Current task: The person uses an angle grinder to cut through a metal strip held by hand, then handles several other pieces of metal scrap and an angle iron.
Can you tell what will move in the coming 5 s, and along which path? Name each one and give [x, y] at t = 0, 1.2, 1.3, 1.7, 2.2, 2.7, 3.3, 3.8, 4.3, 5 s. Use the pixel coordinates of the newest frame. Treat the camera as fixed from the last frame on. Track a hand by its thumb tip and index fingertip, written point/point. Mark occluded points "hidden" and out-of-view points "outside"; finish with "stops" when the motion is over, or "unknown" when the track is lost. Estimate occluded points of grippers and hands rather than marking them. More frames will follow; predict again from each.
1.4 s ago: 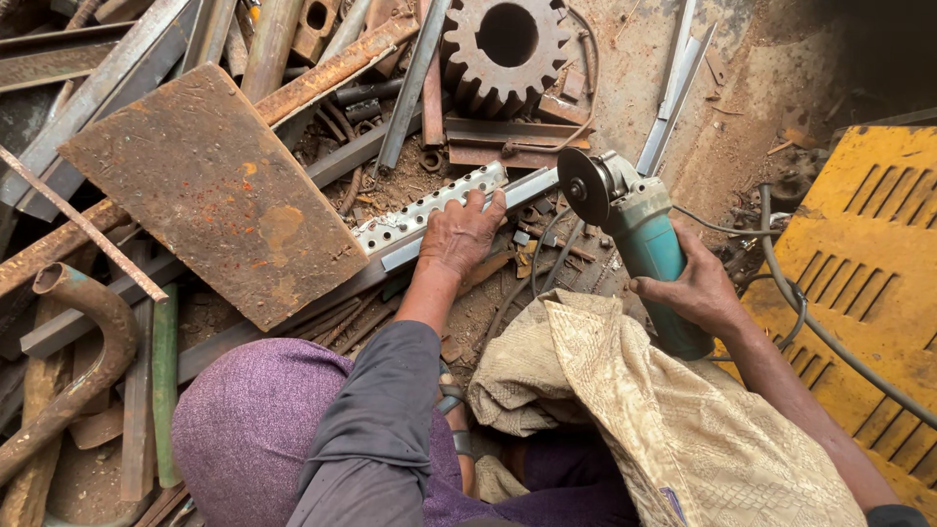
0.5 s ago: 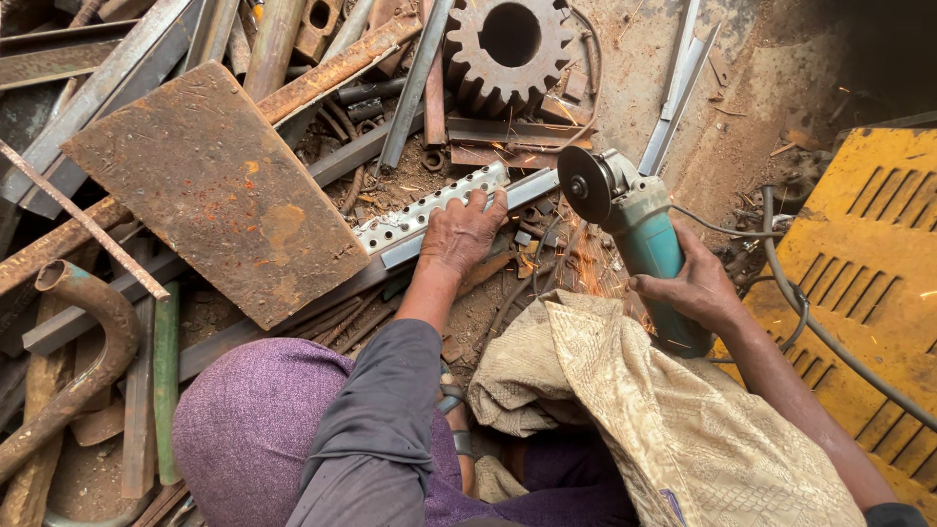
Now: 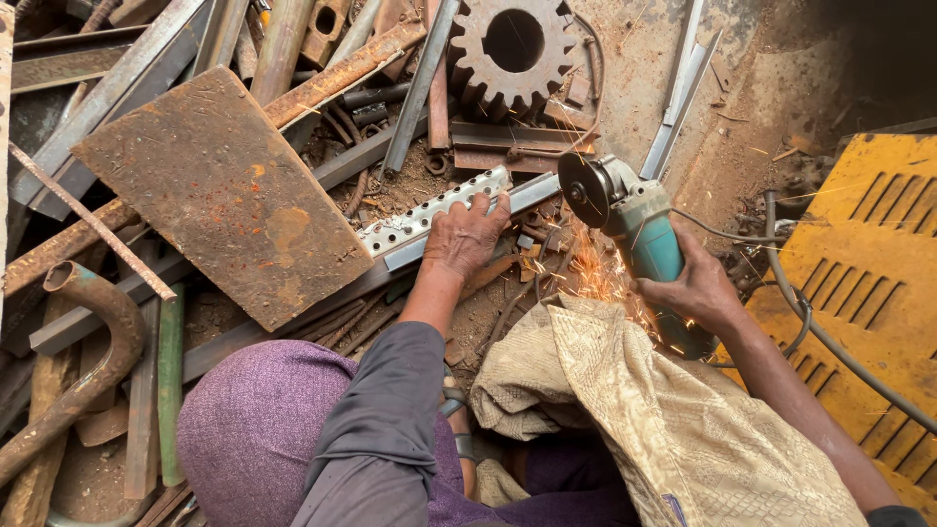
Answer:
teal angle grinder: [649, 243] [658, 244] [655, 242] [649, 245] [646, 240] [644, 242] [645, 244] [737, 239] [730, 243] [697, 254]
short silver angle iron: [473, 221] [480, 213] [479, 212] [475, 215] [473, 217] [470, 219] [469, 219] [491, 223] [466, 213] [464, 167]
left hand: [485, 223]/[503, 195] [511, 215]/[500, 192] [512, 216]/[500, 191] [511, 217]/[497, 195] [512, 222]/[497, 194] [512, 222]/[493, 205] [510, 222]/[491, 206] [524, 227]/[505, 205] [455, 196]/[460, 216] [468, 189]/[457, 177]
right hand: [638, 289]/[668, 219] [650, 292]/[681, 227] [648, 292]/[680, 225] [641, 290]/[671, 219] [635, 288]/[669, 215] [638, 292]/[665, 222] [633, 290]/[665, 218] [711, 284]/[746, 224] [709, 286]/[744, 230] [685, 301]/[723, 233]

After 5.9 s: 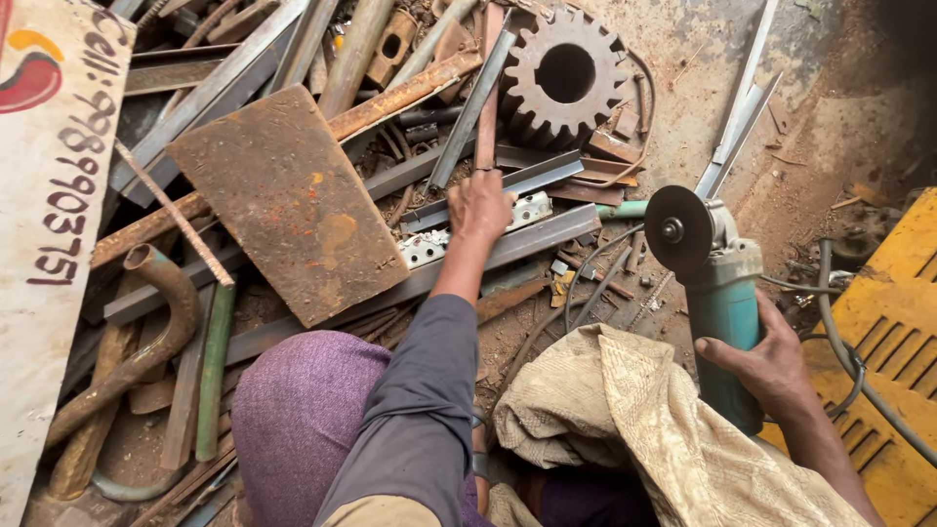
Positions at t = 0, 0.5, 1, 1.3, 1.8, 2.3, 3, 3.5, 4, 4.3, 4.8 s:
teal angle grinder: [717, 300] [724, 304] [714, 304] [701, 300] [687, 294] [690, 291] [687, 291] [686, 292] [680, 299] [703, 301] [700, 296]
short silver angle iron: [492, 192] [548, 201] [518, 240] [518, 239] [514, 239] [514, 239] [513, 242] [514, 244] [513, 242] [514, 232] [520, 242]
left hand: [507, 197]/[496, 175] [567, 195]/[558, 187] [522, 231]/[528, 218] [518, 237]/[531, 215] [523, 239]/[531, 223] [523, 241]/[531, 220] [522, 242]/[531, 220] [522, 252]/[533, 222] [509, 257]/[520, 229] [513, 233]/[527, 218] [523, 244]/[539, 228]
right hand: [700, 350]/[740, 288] [710, 353]/[756, 293] [700, 353]/[746, 288] [687, 344]/[724, 279] [675, 336]/[708, 273] [676, 335]/[711, 272] [673, 335]/[710, 270] [673, 336]/[708, 271] [675, 344]/[713, 279] [690, 350]/[735, 289] [685, 343]/[722, 281]

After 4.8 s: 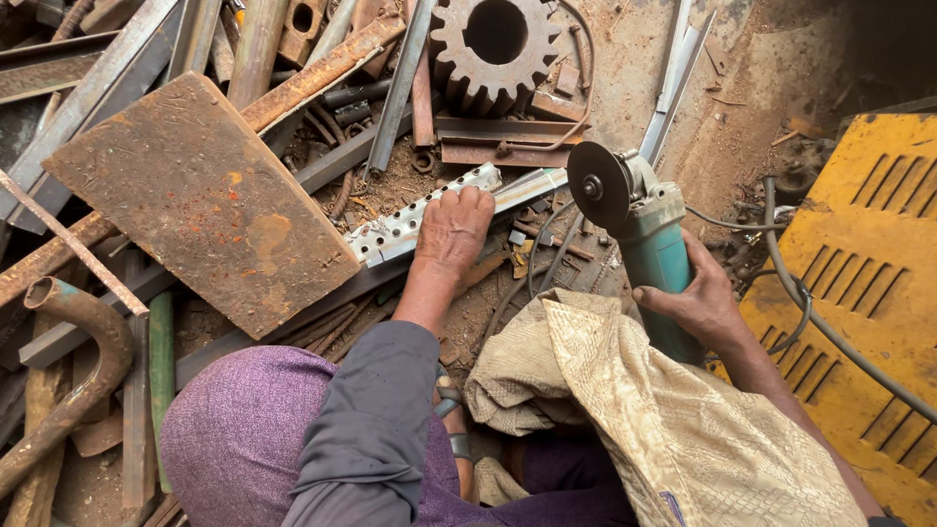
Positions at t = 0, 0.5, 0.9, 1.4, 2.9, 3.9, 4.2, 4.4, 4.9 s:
right hand: [640, 296]/[670, 229] [633, 294]/[665, 224] [629, 295]/[660, 225] [625, 292]/[654, 222] [632, 281]/[660, 210] [629, 283]/[664, 211] [630, 282]/[663, 209] [632, 281]/[661, 205] [630, 282]/[672, 204]

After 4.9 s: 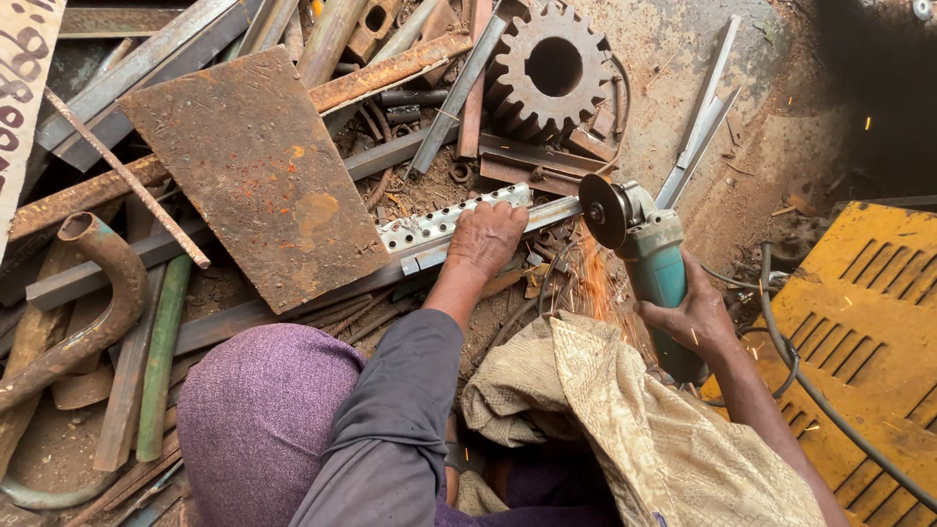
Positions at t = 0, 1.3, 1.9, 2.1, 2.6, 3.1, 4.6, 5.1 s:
teal angle grinder: [653, 269] [653, 258] [655, 258] [666, 254] [656, 264] [653, 257] [735, 286] [667, 306]
short silver angle iron: [492, 234] [493, 234] [495, 234] [500, 231] [497, 236] [496, 236] [492, 181] [493, 181]
left hand: [507, 228]/[513, 217] [507, 229]/[513, 217] [507, 226]/[513, 218] [509, 230]/[516, 223] [508, 236]/[516, 214] [509, 255]/[516, 218] [494, 181]/[504, 180] [501, 177]/[503, 182]
right hand: [641, 312]/[687, 247] [644, 301]/[683, 237] [643, 304]/[685, 239] [647, 303]/[683, 244] [643, 309]/[676, 248] [642, 301]/[676, 238] [717, 334]/[776, 258] [672, 353]/[685, 280]

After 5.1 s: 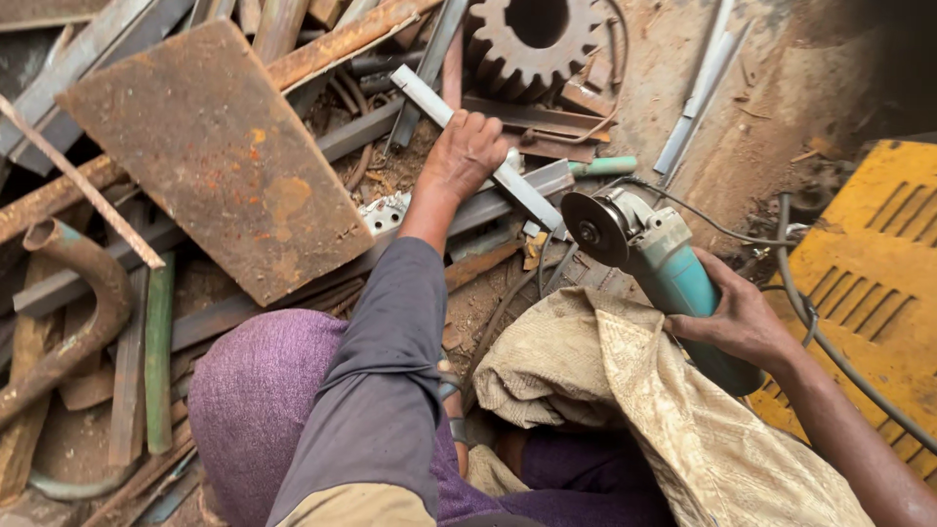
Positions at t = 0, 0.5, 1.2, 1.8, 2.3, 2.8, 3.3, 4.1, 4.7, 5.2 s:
teal angle grinder: [668, 278] [662, 274] [664, 266] stops
short silver angle iron: [482, 152] [482, 150] [490, 141] stops
right hand: [671, 328]/[687, 250] [673, 323]/[687, 243] [674, 318]/[686, 236] [668, 306]/[680, 226] [664, 308]/[680, 231] [669, 308]/[680, 227] [673, 311]/[683, 232] [667, 311]/[681, 233] stops

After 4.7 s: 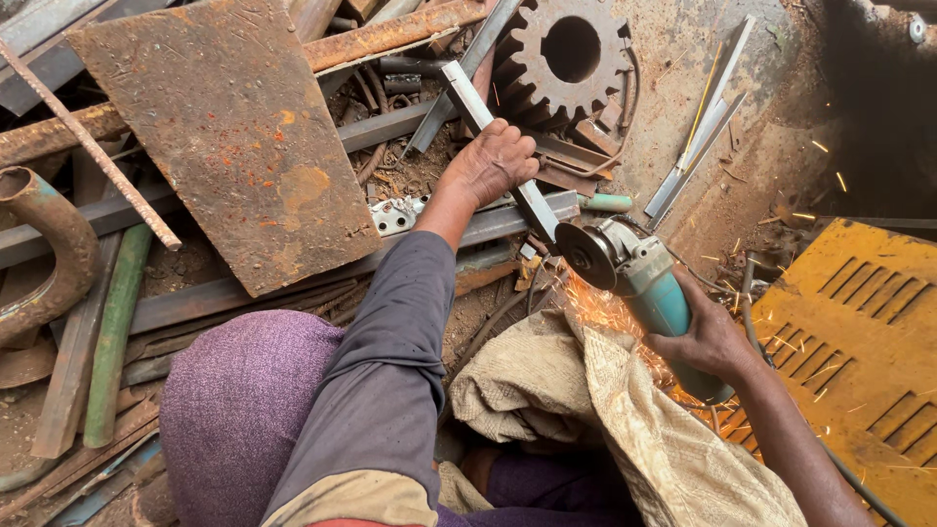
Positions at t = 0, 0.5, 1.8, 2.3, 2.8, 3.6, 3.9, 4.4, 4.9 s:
teal angle grinder: [650, 294] [651, 297] [644, 303] [659, 314] [720, 283] [729, 307] [771, 301] [741, 280] [754, 250]
short silver angle iron: [505, 155] [505, 155] [501, 154] [501, 153] [496, 179] [529, 164] stops
left hand: [518, 166]/[517, 172] [515, 165]/[515, 170] [515, 164]/[512, 172] [513, 162]/[514, 168] [559, 224]/[570, 205] [689, 403]/[723, 373] [740, 409]/[685, 342] [688, 387]/[669, 361] [581, 330]/[571, 308]
right hand: [650, 344]/[671, 270] [651, 345]/[672, 272] [645, 348]/[666, 281] [651, 363]/[674, 288] [708, 315]/[710, 287] [713, 313]/[692, 306] [768, 323]/[727, 297] [702, 292]/[708, 289] [728, 258]/[738, 264]

